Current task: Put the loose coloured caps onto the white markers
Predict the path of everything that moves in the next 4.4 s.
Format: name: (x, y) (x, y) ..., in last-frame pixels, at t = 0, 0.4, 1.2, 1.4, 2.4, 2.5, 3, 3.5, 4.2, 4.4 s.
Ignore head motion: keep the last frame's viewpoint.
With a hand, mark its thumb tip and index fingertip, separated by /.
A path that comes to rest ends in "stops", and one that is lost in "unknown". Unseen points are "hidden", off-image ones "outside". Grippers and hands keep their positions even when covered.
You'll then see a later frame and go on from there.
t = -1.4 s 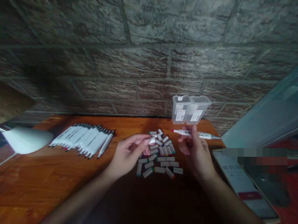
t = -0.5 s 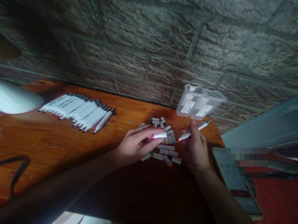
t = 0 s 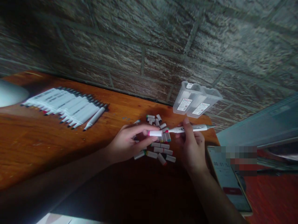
white marker with pink tips: (190, 129) (189, 131) (164, 147) (164, 148) (199, 158) (204, 159) (188, 131) (184, 132) (181, 132) (179, 134)
white cap with pink end: (155, 133) (156, 134) (147, 118) (144, 118) (152, 131) (152, 131) (154, 130) (154, 131) (152, 128) (152, 130)
left hand: (155, 139)/(159, 132) (156, 141)/(157, 133) (146, 118)/(150, 115) (144, 115)/(149, 115) (153, 130)/(155, 129) (154, 130)/(156, 129) (153, 130)/(157, 128) (153, 131)/(157, 129) (154, 134)/(157, 128) (155, 135)/(158, 128)
right hand: (183, 121)/(178, 130) (181, 122)/(176, 131) (153, 143)/(155, 150) (151, 145)/(153, 150) unknown

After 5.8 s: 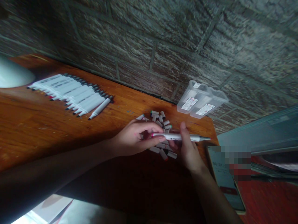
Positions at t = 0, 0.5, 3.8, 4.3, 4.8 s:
white marker with pink tips: (182, 137) (179, 139) hidden (177, 137) (194, 129)
white cap with pink end: (157, 135) hidden hidden (155, 125) (147, 113)
left hand: (164, 139)/(164, 137) (163, 137)/(164, 140) (134, 106)/(150, 135) (158, 119)/(159, 130) (157, 113)/(156, 115)
right hand: (179, 124)/(169, 140) (168, 128)/(167, 142) unknown

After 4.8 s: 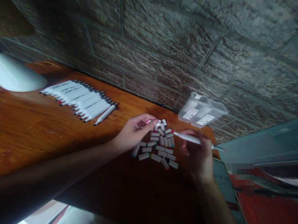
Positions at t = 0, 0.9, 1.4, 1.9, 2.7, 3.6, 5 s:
white marker with pink tips: (196, 141) (172, 175) (172, 178) (171, 169) (177, 159) (188, 157) (156, 125)
white cap with pink end: (152, 123) (159, 138) (157, 149) (161, 142) (172, 134) (201, 142) (161, 143)
left hand: (161, 123)/(160, 125) (167, 140)/(166, 143) (162, 155)/(160, 156) (163, 138)/(167, 142) (153, 111)/(155, 118) (148, 108)/(151, 115) (155, 118)/(159, 119)
right hand: (197, 131)/(182, 135) (152, 161)/(161, 172) (152, 164)/(158, 176) (159, 150)/(158, 162) (176, 136)/(166, 141) (207, 129)/(198, 149) (164, 142)/(160, 136)

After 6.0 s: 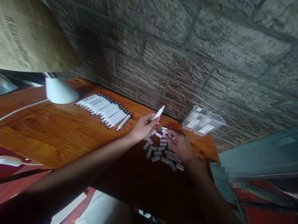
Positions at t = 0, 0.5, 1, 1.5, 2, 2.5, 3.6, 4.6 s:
white marker with pink tips: (157, 116) (158, 118) (160, 118) (162, 124) (163, 127) (166, 133) (169, 143) (173, 156)
white cap with pink end: hidden hidden hidden (182, 132) (186, 131) (183, 132) (184, 147) (185, 158)
left hand: (162, 118)/(160, 122) (163, 119)/(161, 126) (161, 120)/(162, 124) (164, 126)/(166, 124) (165, 129)/(166, 128) (168, 137)/(170, 134) (169, 148)/(173, 145) (171, 159)/(175, 155)
right hand: (167, 137)/(164, 132) (163, 138)/(161, 136) (162, 137)/(162, 139) (185, 134)/(183, 133) (191, 131)/(187, 135) (189, 132)/(185, 133) (189, 132)/(178, 141) (191, 133)/(185, 151)

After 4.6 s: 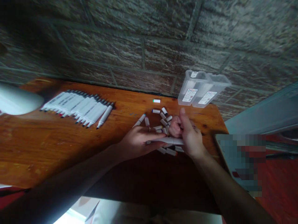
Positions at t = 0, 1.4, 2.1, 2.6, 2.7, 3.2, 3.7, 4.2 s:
white marker with pink tips: (164, 141) (159, 117) (170, 113) (167, 111) (171, 108) (171, 111) (163, 109) (163, 118)
white cap with pink end: hidden hidden (160, 114) (154, 113) (149, 110) (150, 116) (145, 105) (157, 109)
white cap with pink end: (178, 142) (175, 117) (184, 111) (192, 107) (194, 106) (193, 107) (181, 113) hidden
left hand: (163, 145)/(168, 139) (154, 122)/(158, 114) (154, 120)/(155, 114) (153, 119)/(153, 112) (153, 117)/(153, 111) (157, 120)/(158, 120) (148, 110)/(149, 102) (150, 114)/(155, 104)
right hand: (181, 108)/(178, 132) (167, 121)/(169, 113) (182, 109)/(180, 108) (182, 109)/(183, 105) (183, 110)/(186, 105) (178, 114)/(180, 112) (178, 111)/(177, 111) (162, 126)/(162, 124)

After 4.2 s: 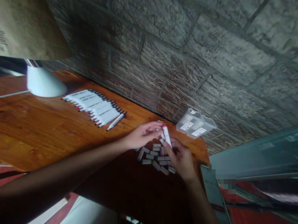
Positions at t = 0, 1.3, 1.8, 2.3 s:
white marker with pink tips: (168, 139) (190, 124) stops
white marker with dark tips: (115, 121) (115, 121) (123, 121) (130, 121)
left hand: (163, 133)/(165, 127) (150, 122)/(150, 123) (126, 117)/(123, 117) (132, 123)/(130, 124)
right hand: (166, 145)/(165, 143) (179, 139)/(178, 149) (181, 142)/(179, 152) (181, 141)/(181, 154)

